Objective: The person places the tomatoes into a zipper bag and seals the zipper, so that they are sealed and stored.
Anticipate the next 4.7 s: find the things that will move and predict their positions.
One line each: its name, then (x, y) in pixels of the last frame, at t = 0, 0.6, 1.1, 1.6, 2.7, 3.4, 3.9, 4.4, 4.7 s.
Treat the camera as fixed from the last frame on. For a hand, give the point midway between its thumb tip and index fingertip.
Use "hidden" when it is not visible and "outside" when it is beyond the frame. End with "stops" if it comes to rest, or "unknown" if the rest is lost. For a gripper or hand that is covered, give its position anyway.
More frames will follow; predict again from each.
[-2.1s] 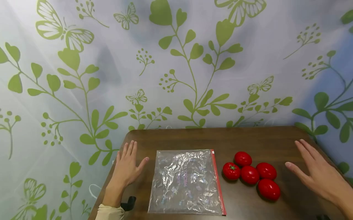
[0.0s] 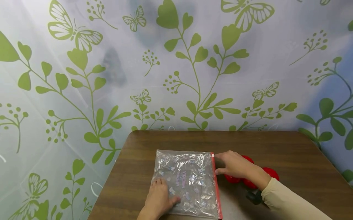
clear zipper bag with red seal: (185, 183) (179, 178) (178, 177) (177, 177) (176, 176) stops
left hand: (174, 191) (168, 185) (167, 184) (167, 184) (167, 185) (182, 183) (201, 189) (216, 192) (210, 191)
right hand: (217, 166) (212, 166) (211, 168) (209, 165) (207, 168) (207, 170) stops

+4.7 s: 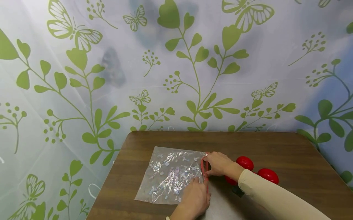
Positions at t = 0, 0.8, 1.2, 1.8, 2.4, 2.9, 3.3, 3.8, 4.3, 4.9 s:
left hand: (211, 191) (204, 197) (201, 191) (199, 181) (200, 179) (201, 181) stops
right hand: (208, 170) (208, 171) (208, 171) (207, 170) (207, 171) (206, 170) (206, 170) (213, 165) (242, 169) (277, 176)

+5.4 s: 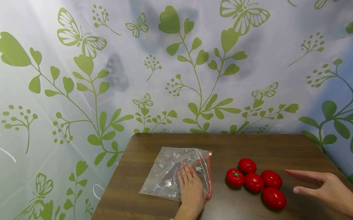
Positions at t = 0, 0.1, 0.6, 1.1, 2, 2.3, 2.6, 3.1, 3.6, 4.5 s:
oval red tomato: (271, 179) (271, 179) (271, 179) (271, 179) (272, 178) (282, 174) (282, 172) (269, 178) (252, 176) (227, 167)
right hand: (293, 180) (295, 180) (289, 179) (283, 178) (282, 178) (292, 173) (293, 172) (278, 177) (260, 175) (234, 168)

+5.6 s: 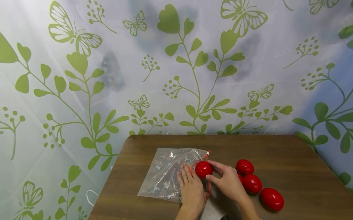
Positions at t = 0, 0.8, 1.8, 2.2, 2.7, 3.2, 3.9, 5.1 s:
oval red tomato: (204, 169) (197, 170) (186, 173) stops
right hand: (210, 169) (201, 171) (194, 173) (195, 172) (209, 172) (231, 173) (269, 182) (286, 196)

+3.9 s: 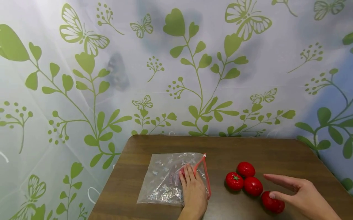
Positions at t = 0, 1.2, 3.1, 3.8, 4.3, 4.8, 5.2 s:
oval red tomato: (273, 202) (273, 202) hidden (261, 196) (253, 190) (239, 179) (228, 174)
right hand: (270, 185) (286, 199) unknown

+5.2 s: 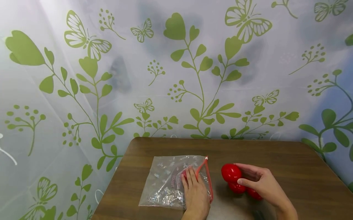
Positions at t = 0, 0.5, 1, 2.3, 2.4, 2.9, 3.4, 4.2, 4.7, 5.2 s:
oval red tomato: (231, 174) (216, 171) (207, 171) hidden hidden hidden hidden hidden hidden hidden
right hand: (239, 173) (224, 171) (213, 171) (200, 180) (199, 181) (200, 183) (199, 187) (220, 180) (244, 180) (269, 189)

